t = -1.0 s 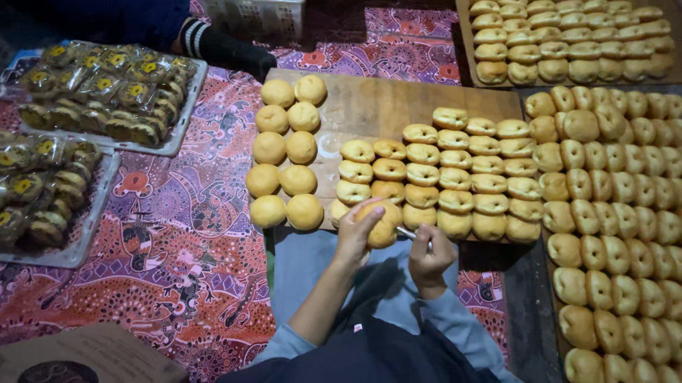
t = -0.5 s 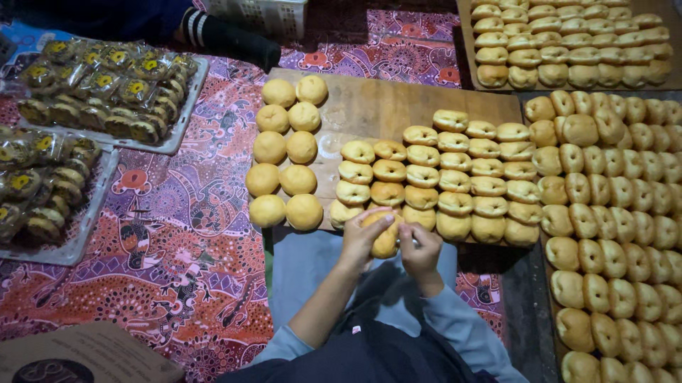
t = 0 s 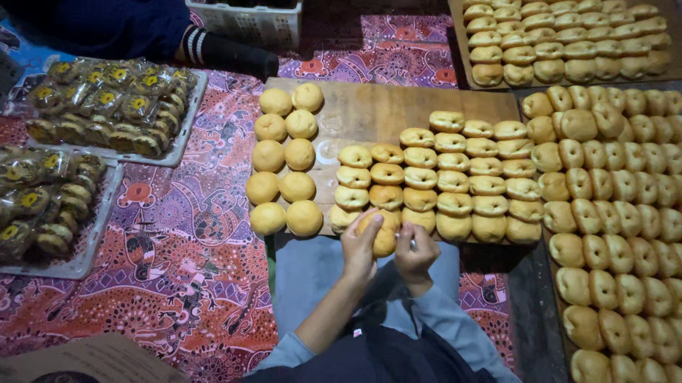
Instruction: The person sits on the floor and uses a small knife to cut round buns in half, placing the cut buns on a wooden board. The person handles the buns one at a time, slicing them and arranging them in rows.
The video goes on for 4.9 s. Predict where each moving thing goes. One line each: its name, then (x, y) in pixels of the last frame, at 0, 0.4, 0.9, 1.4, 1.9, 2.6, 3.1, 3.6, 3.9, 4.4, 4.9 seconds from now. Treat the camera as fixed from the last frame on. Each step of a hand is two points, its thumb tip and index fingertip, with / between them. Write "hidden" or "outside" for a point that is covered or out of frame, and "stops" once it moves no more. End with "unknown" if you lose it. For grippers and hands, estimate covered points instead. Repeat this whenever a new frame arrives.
small knife: (411, 244) (407, 241) (407, 241) (404, 242) (414, 244) (411, 270) (409, 283) (409, 268) (409, 270) (395, 266) (386, 262)
round golden bun: (377, 235) (377, 239) (377, 240) (382, 241) (362, 220) (303, 206) (379, 118) (382, 131) stops
left hand: (377, 218)/(376, 209) (379, 221)/(380, 213) (367, 217)/(376, 215) (375, 225)/(379, 219) (372, 237)/(363, 204) (300, 207)/(296, 192) (380, 123)/(376, 110) (347, 122)/(350, 109) (297, 209)/(282, 204) (312, 207)/(282, 190) (317, 210)/(302, 200)
right hand: (406, 223)/(404, 227) (395, 226)/(394, 236) (396, 226)/(394, 235) (398, 226)/(400, 233) (417, 226)/(414, 224) (329, 185)/(326, 179) (420, 269)/(418, 277) (420, 257)/(419, 264) (419, 258)/(417, 266) (408, 255)/(409, 264) (397, 258)/(395, 261)

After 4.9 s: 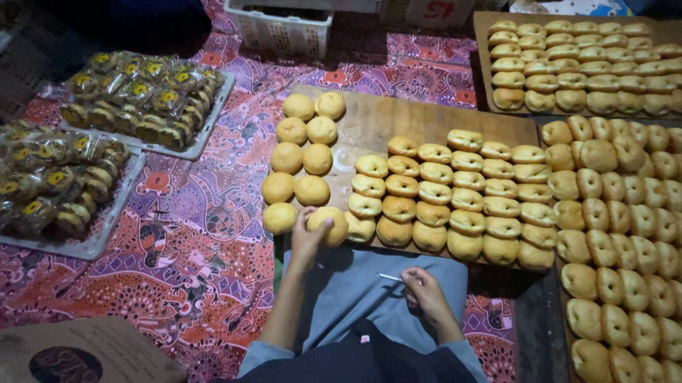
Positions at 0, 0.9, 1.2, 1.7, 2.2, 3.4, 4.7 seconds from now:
small knife: (394, 279) (401, 249) (399, 259) (404, 267) (391, 269) (394, 265) (448, 277)
round golden bun: (327, 226) (355, 243) (363, 254) (369, 268) (368, 275) (371, 273) (322, 223)
left hand: (331, 220)/(318, 208) (347, 225)/(351, 216) (367, 237)/(369, 230) (376, 250)/(380, 242) (367, 248)/(375, 248) (366, 253)/(371, 250) (316, 227)/(328, 208)
right hand: (406, 276)/(404, 279) (417, 242)/(415, 249) (412, 248)/(410, 255) (413, 249)/(407, 261) (387, 256)/(388, 266) (391, 251)/(388, 252) (462, 262)/(458, 276)

